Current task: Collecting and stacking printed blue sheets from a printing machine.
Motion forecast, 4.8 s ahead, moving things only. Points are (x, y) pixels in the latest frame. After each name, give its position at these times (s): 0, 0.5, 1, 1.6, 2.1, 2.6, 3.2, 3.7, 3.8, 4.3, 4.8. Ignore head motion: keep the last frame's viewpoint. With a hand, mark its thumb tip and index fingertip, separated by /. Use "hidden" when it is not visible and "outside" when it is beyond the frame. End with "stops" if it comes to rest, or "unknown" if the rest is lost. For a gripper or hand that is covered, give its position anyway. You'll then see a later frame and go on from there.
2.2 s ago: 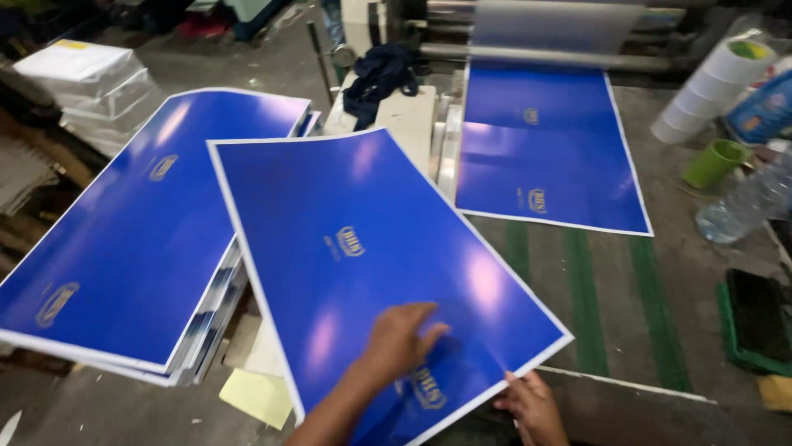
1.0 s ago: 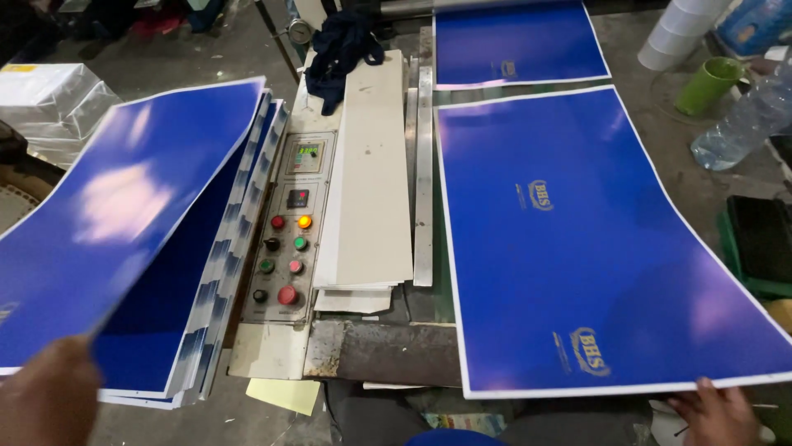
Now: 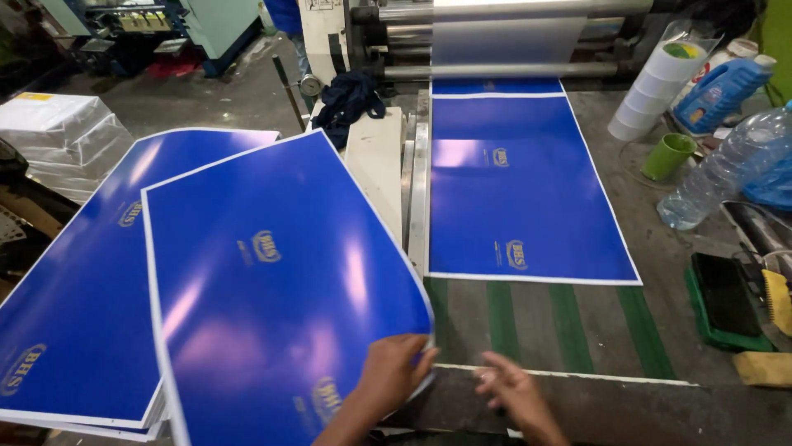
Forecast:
blue printed sheet: (285, 291) (361, 296) (500, 282) (542, 282) (520, 237) (469, 131) stops
blue printed sheet: (93, 266) (93, 266) (93, 266) (129, 219) (158, 265) (259, 293) (352, 295) (492, 276) (510, 274) (557, 290) (530, 252)
blue printed sheet: hidden hidden hidden (69, 270) (69, 270) (69, 270) (69, 270) (69, 270) (69, 270) (122, 226) (166, 267)
left hand: (433, 352)/(426, 343) (392, 331)/(384, 316) (153, 376)/(99, 389) (57, 401)/(47, 407) (274, 339)/(267, 348) (404, 346)/(399, 333) (381, 336)/(371, 315) (169, 390)/(122, 400) (160, 398)/(123, 413) (58, 389)/(52, 393) (247, 338)/(239, 342)
right hand: (490, 374)/(488, 353) (504, 379)/(498, 377) (638, 383)/(637, 374) (682, 429)/(684, 419) (604, 341)/(604, 335) (509, 373)/(507, 354) (501, 388)/(494, 378) (625, 379)/(623, 360) (644, 381)/(642, 361) (744, 430)/(741, 410) (622, 380)/(620, 372)

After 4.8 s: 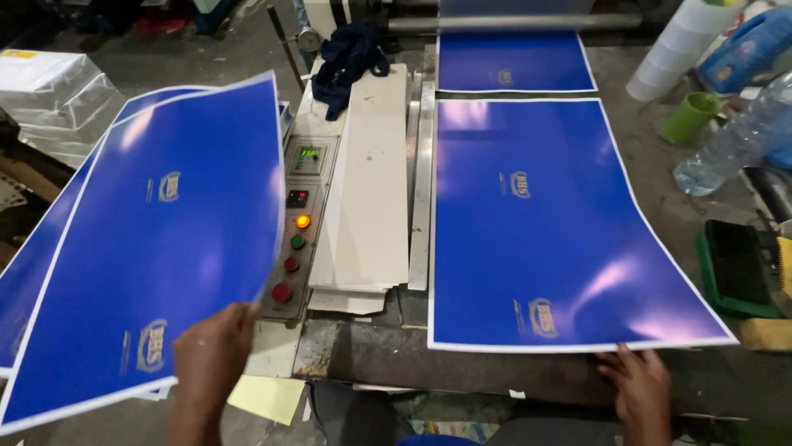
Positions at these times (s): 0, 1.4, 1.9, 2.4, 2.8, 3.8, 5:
blue printed sheet: (542, 221) (513, 81) (513, 81) (513, 81) (513, 81) hidden hidden
blue printed sheet: (167, 242) (432, 254) (560, 250) (569, 260) (551, 229) (518, 63) (518, 63)
blue printed sheet: (31, 273) (31, 273) (31, 273) (133, 203) (225, 247) (318, 278) (563, 266)
blue printed sheet: hidden hidden hidden (70, 265) (70, 265) (70, 265) (109, 225)
left hand: (255, 310)/(246, 314) (284, 307)/(282, 288) (164, 362)/(139, 367) (91, 349)/(91, 353) (298, 314)/(291, 319) (476, 325)/(466, 309) (76, 351)/(67, 363)
right hand: (626, 345)/(624, 337) (554, 342)/(554, 332) (700, 351)/(704, 332) (680, 393)/(681, 375) (623, 345)/(624, 338) (454, 376)/(448, 362) (699, 367)/(691, 353)

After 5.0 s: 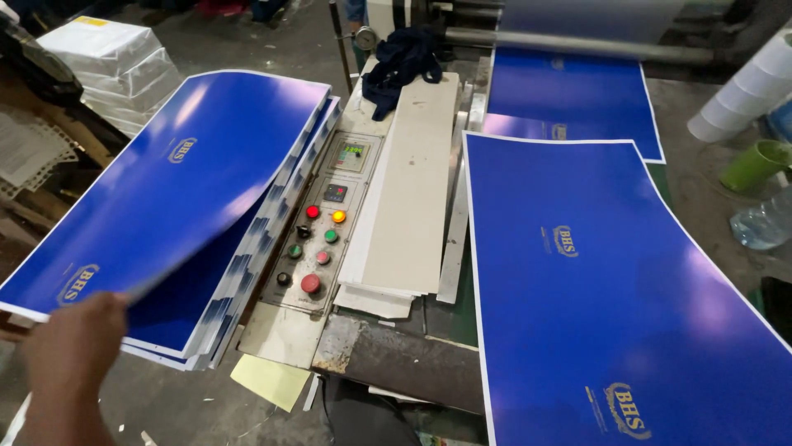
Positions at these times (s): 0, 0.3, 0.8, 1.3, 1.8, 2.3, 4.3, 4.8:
blue printed sheet: (600, 291) (606, 294) (601, 243) (705, 198) (705, 198) (705, 198) hidden hidden
blue printed sheet: (167, 192) (161, 187) (244, 244) (319, 300) (406, 323) (529, 284) (618, 141) (618, 141)
blue printed sheet: (179, 304) (179, 304) (179, 304) (179, 304) (179, 304) (179, 304) outside (459, 255)
left hand: (123, 305)/(114, 314) (163, 306)/(156, 314) (358, 313)/(354, 310) (419, 345)/(415, 335) (527, 384)/(520, 361) (264, 306)/(263, 303) (522, 354)/(513, 348) (325, 299)/(333, 290)
right hand: (736, 420)/(728, 404) outside (652, 357)/(652, 349) (549, 341)/(545, 328) (468, 392)/(461, 382) (610, 397)/(614, 373) unknown

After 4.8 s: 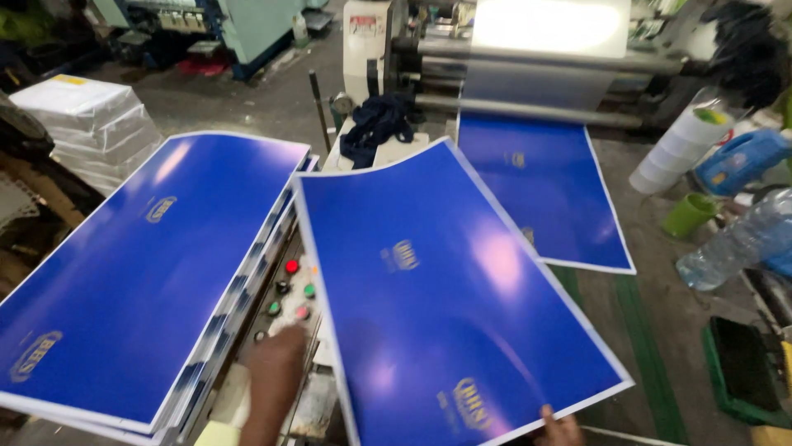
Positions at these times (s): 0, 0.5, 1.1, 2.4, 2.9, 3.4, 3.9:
blue printed sheet: (433, 304) (489, 308) (569, 315) (528, 197) stops
blue printed sheet: (142, 266) (142, 266) (206, 242) (359, 301) (475, 295) hidden hidden
blue printed sheet: hidden hidden hidden (138, 265) (138, 265) (144, 255) (255, 248)
left hand: (300, 346)/(309, 337) (165, 386)/(139, 395) (245, 349)/(240, 353) (480, 408)/(471, 377) (213, 340)/(190, 338) (125, 371)/(126, 382) (278, 337)/(269, 345)

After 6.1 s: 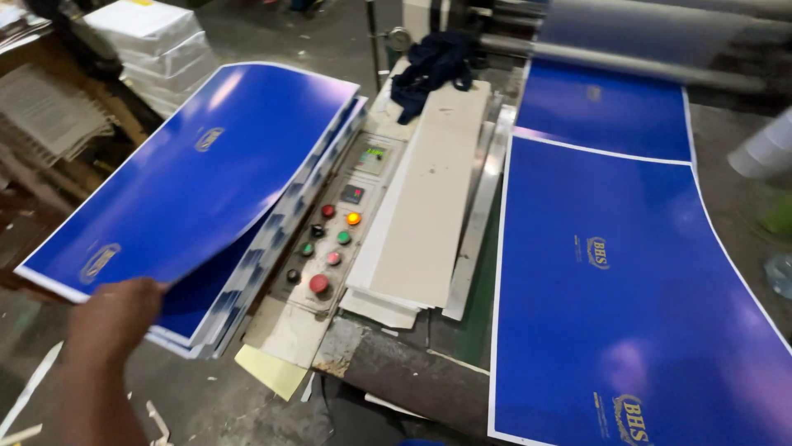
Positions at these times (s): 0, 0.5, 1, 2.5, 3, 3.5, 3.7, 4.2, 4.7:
blue printed sheet: hidden hidden (641, 299) (634, 98) (634, 98) (634, 98) (634, 98) (634, 98) hidden
blue printed sheet: (186, 186) (244, 184) (270, 215) (290, 230) (405, 247) (596, 289) (625, 291) (622, 227) (633, 182)
blue printed sheet: (204, 291) (204, 291) (204, 291) (204, 291) (204, 291) (204, 291) (204, 291) (214, 241) (228, 170)
left hand: (159, 289)/(155, 297) (310, 270)/(298, 280) (359, 298)/(351, 302) (402, 316)/(401, 302) (548, 391)/(555, 357) (258, 290)/(227, 281) (213, 317)/(180, 310) unknown

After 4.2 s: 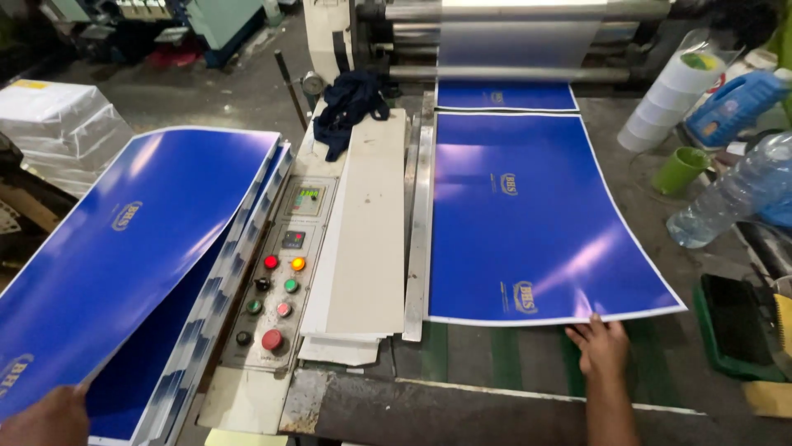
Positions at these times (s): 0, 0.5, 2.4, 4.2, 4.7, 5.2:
blue printed sheet: (530, 213) (527, 173) (527, 173) hidden hidden hidden
blue printed sheet: (67, 301) (113, 265) (542, 252) (496, 121) stops
blue printed sheet: (148, 365) hidden (137, 257) hidden hidden (554, 275)
blue printed sheet: hidden hidden hidden (109, 272) (112, 251) (169, 279)
right hand: (595, 315)/(597, 304) (519, 326)/(518, 315) (635, 391)/(638, 379) unknown

